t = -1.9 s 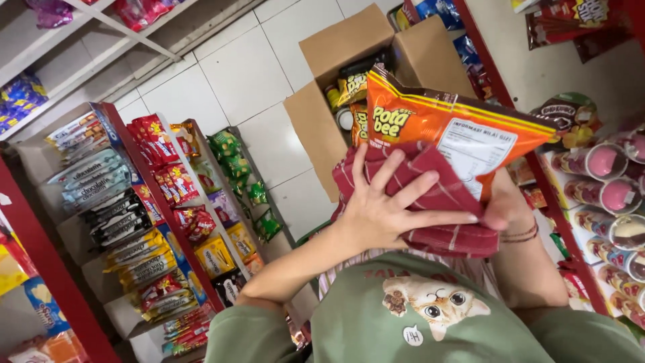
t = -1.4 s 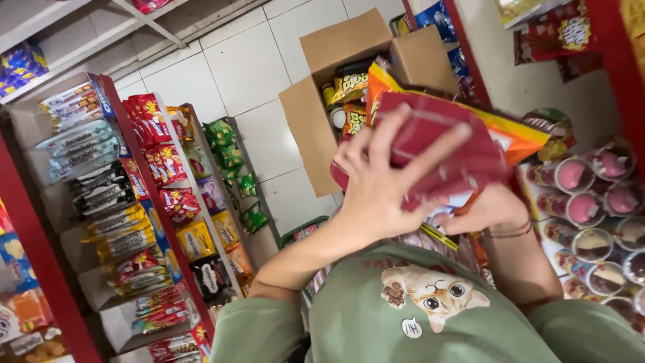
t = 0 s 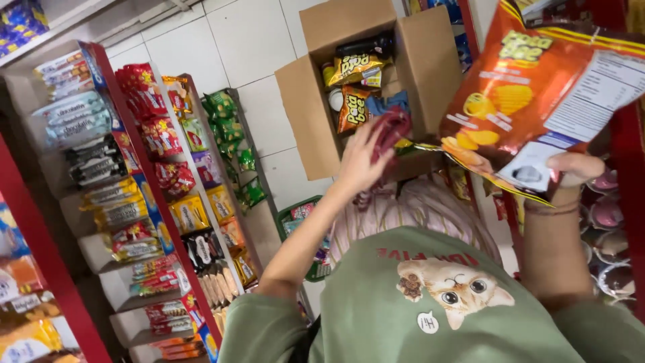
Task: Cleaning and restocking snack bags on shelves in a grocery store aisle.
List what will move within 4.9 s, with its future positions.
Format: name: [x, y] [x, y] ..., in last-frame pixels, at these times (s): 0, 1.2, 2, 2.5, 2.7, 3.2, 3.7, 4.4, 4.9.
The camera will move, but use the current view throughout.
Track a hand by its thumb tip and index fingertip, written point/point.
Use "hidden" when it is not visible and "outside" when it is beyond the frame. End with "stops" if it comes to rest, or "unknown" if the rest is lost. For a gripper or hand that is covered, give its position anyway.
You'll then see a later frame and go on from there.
orange Potabee chip bag: [539, 101] [470, 184] [481, 118] [477, 116] [485, 120] [464, 170] [463, 201] outside outside
maroon checked cloth: [386, 141] [363, 131] stops
black barcode scanner: [365, 46] [385, 59] [395, 178] [381, 185] [369, 151] [359, 125] [410, 189] hidden hidden
left hand: [394, 154]/[386, 123] [375, 73]/[371, 53] [381, 218]/[384, 203] [372, 220]/[376, 196] [365, 179]/[358, 146] [356, 135]/[356, 128] [435, 248]/[456, 176] outside outside
right hand: [557, 168]/[547, 138] [475, 222]/[475, 194] [470, 161]/[481, 124] [465, 158]/[471, 123] [471, 157]/[481, 122] [454, 197]/[472, 169] [418, 236]/[476, 203] outside unknown

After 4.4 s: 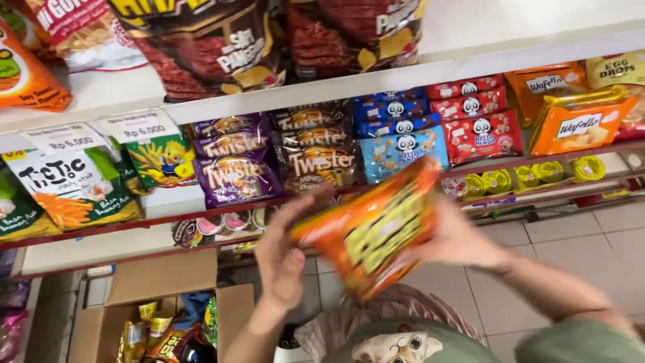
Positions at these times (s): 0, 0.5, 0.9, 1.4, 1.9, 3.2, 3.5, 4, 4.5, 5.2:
orange Potabee chip bag: [375, 230] [447, 69] outside outside outside outside outside outside outside outside
left hand: [301, 251]/[308, 206] [326, 110]/[315, 76] [357, 100]/[348, 65] [382, 81]/[369, 37] [365, 88]/[352, 35] outside outside outside outside outside

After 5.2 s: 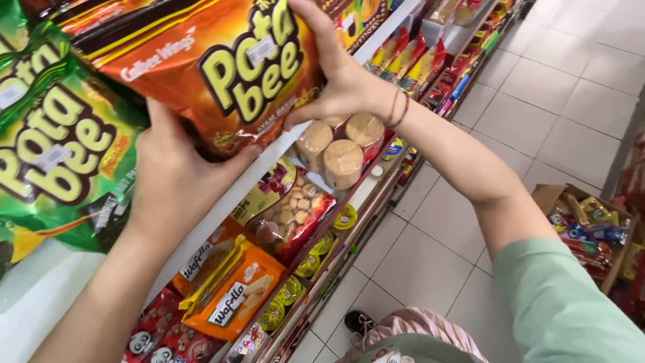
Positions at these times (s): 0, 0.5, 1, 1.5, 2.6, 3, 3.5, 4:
orange Potabee chip bag: [227, 71] [217, 86] [212, 86] [238, 88] [237, 84] [238, 84] [233, 89] [210, 83]
left hand: [259, 146]/[187, 83] [260, 155]/[216, 107] [253, 157]/[211, 110] [251, 157]/[203, 107] [256, 160]/[204, 157] [257, 164]/[227, 145] [252, 164]/[224, 164] [253, 165]/[232, 171]
right hand: [293, 125]/[299, 8] [288, 132]/[286, 23] [288, 127]/[287, 22] [289, 118]/[296, 21] [291, 118]/[300, 17] [291, 116]/[299, 15] [287, 124]/[257, 81] [256, 140]/[228, 85]

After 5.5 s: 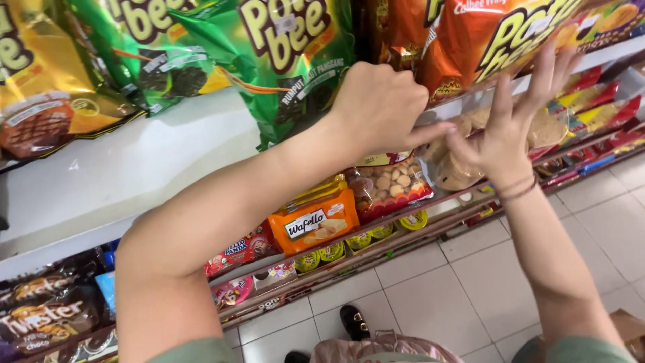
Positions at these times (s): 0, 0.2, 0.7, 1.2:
orange Potabee chip bag: [499, 40] [483, 32] stops
left hand: [450, 129]/[398, 112] [450, 123]/[396, 106] [402, 326]/[380, 329] outside
right hand: [444, 134]/[502, 82] [449, 179]/[496, 143] [415, 283]/[412, 268] unknown

